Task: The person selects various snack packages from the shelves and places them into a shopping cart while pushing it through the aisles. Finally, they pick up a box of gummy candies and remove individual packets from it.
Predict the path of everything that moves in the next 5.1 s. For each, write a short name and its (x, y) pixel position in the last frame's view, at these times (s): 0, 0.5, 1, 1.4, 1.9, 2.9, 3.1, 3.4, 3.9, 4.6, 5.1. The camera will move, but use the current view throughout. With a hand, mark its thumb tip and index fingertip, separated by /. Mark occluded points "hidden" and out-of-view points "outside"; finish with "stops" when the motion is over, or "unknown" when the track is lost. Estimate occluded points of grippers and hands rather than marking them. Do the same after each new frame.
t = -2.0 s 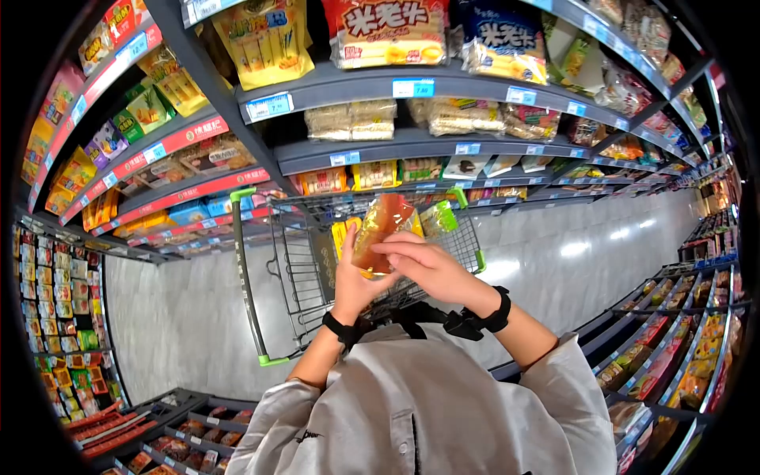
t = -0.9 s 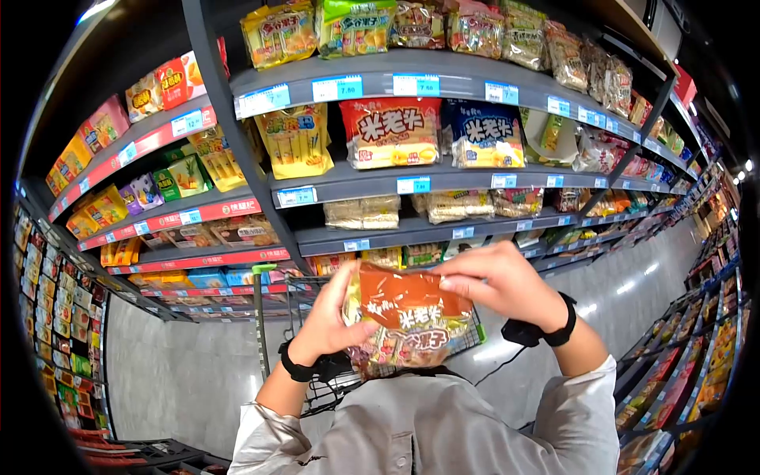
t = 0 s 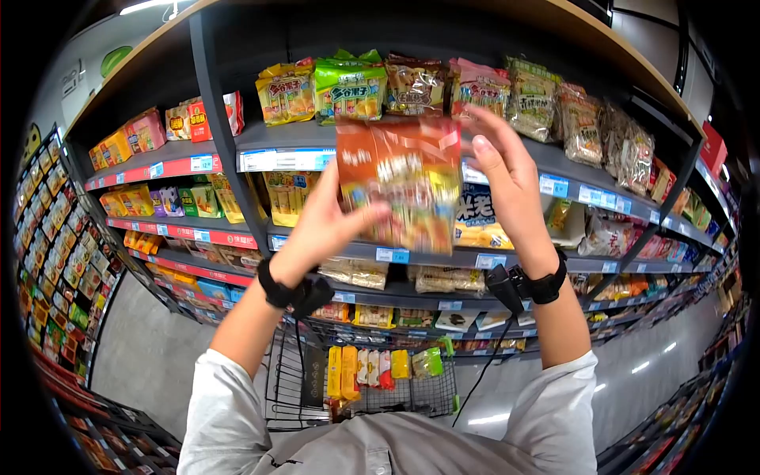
brown multigrain snack bag: (399, 184) (421, 91) (421, 94) hidden hidden (416, 97) (416, 97) (416, 97) hidden hidden hidden
brown multigrain snack bag: (342, 408) (342, 408) (342, 408) (342, 408) (330, 409) (418, 399) (469, 422) (427, 367) (408, 96) hidden hidden
left hand: (388, 208)/(359, 143) (416, 97)/(385, 87) (411, 98)/(391, 110) (274, 352)/(273, 351) (324, 432)/(321, 428) (286, 411)/(286, 405) (265, 390)/(267, 386) (357, 401)/(351, 332) (390, 137)/(353, 86) unknown
right hand: (470, 140)/(468, 112) (446, 133)/(463, 108) (438, 128)/(444, 108) (431, 246)/(419, 234) (331, 419)/(329, 417) (424, 399)/(418, 400) (478, 414)/(470, 411) (459, 389)/(450, 361) (454, 140)/(483, 71) unknown

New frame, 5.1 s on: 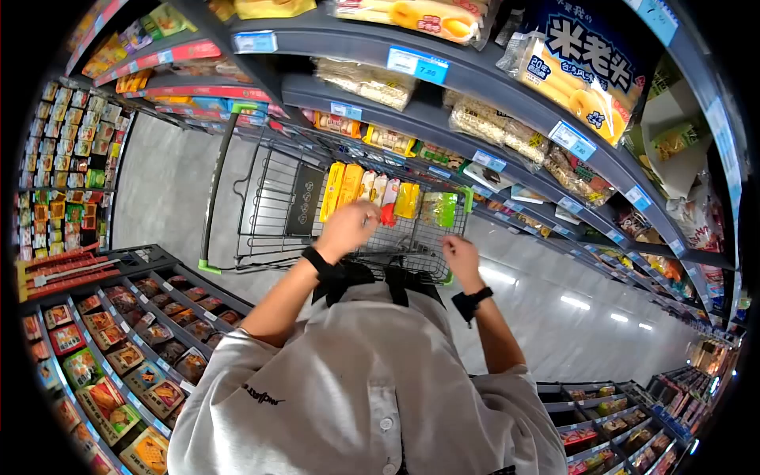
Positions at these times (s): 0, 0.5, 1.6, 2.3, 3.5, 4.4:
green multigrain snack bag: (439, 209) (441, 206) (317, 207) (238, 234) hidden (378, 119)
left hand: (376, 216)/(378, 209) (422, 234)/(418, 232) (300, 238)/(321, 198) (244, 255)/(241, 196) unknown
right hand: (444, 239)/(444, 235) (430, 210)/(439, 210) (289, 249)/(279, 230) (264, 277)/(267, 218) unknown

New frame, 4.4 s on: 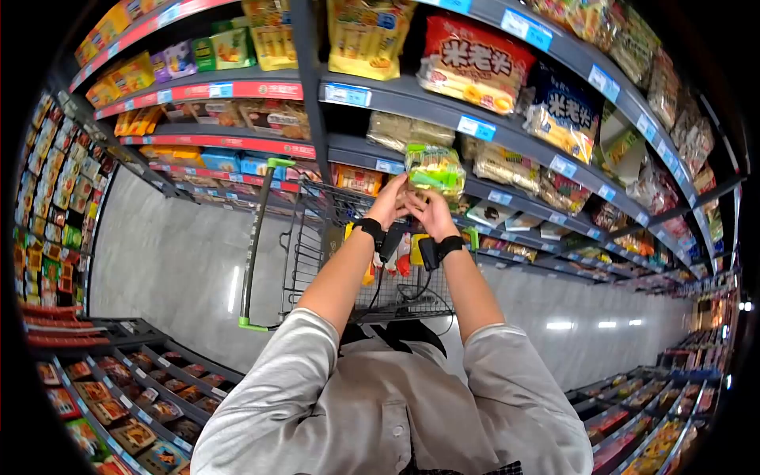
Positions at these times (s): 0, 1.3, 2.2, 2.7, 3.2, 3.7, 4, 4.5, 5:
green multigrain snack bag: (433, 170) (230, 367) hidden outside outside outside outside outside outside
left hand: (403, 169)/(409, 170) (215, 377)/(217, 371) unknown
right hand: (422, 187)/(419, 179) (580, 367)/(575, 367) unknown

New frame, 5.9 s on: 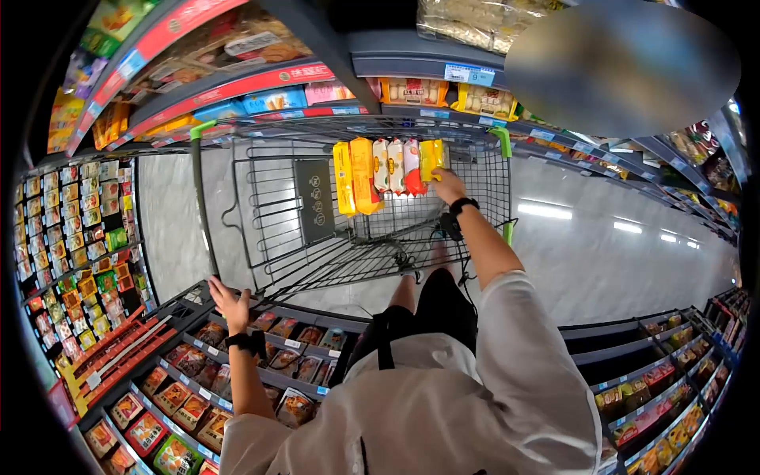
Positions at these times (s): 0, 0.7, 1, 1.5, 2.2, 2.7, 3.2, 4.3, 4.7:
yellow multigrain snack bag: (432, 159) (443, 198) (471, 253) hidden hidden hidden hidden hidden hidden
wire shopping cart with green corners: (362, 204) (358, 190) (360, 191) (360, 191) (360, 191) (360, 191) (360, 191) (330, 199) (280, 216)
left hand: (245, 288)/(211, 272) (239, 274)/(202, 258) (245, 264)/(212, 235) unknown
right hand: (430, 176)/(431, 170) (447, 213)/(439, 204) (495, 291)/(498, 289) unknown

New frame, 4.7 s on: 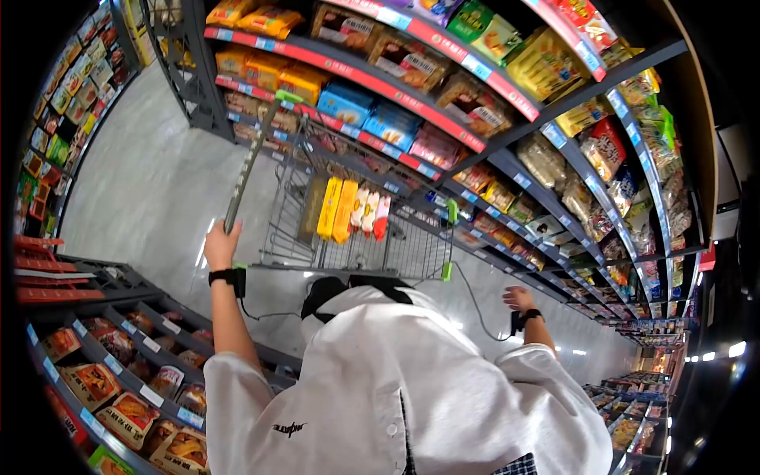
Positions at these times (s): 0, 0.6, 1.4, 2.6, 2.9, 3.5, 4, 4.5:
red and white strawberry cake pack: (381, 217) (381, 217) (372, 222) (385, 171) (381, 165) (524, 47) (562, 13) (589, 36)
wire shopping cart with green corners: (350, 216) (330, 209) (334, 203) (348, 195) stops
left hand: (238, 218)/(225, 227) (209, 204)/(200, 211) (218, 180)/(206, 172) (366, 120)/(393, 119) (356, 89)/(394, 104) (545, 27)/(552, 1) (580, 7)/outside (541, 22)/(533, 15)
right hand: (510, 285)/(505, 285) (536, 283)/(530, 283) (364, 221)/(367, 227) (386, 126)/(380, 126) (445, 145)/(451, 130) (588, 82)/(597, 75) (595, 57)/(605, 45) (565, 96)/(565, 88)

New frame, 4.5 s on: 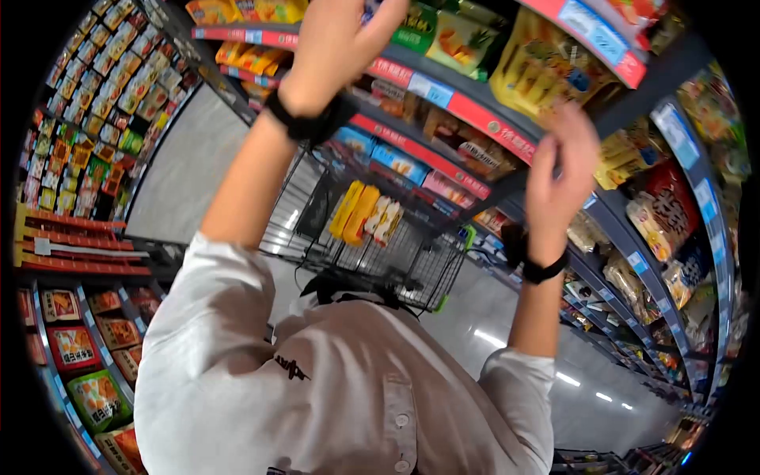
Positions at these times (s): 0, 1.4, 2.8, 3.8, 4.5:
white orange cake pack: (388, 221) (385, 238) outside outside hidden
left hand: outside (341, 233)/(343, 237) outside outside (277, 131)/(282, 119)
right hand: (547, 128)/(543, 112) (387, 247)/(386, 255) unknown

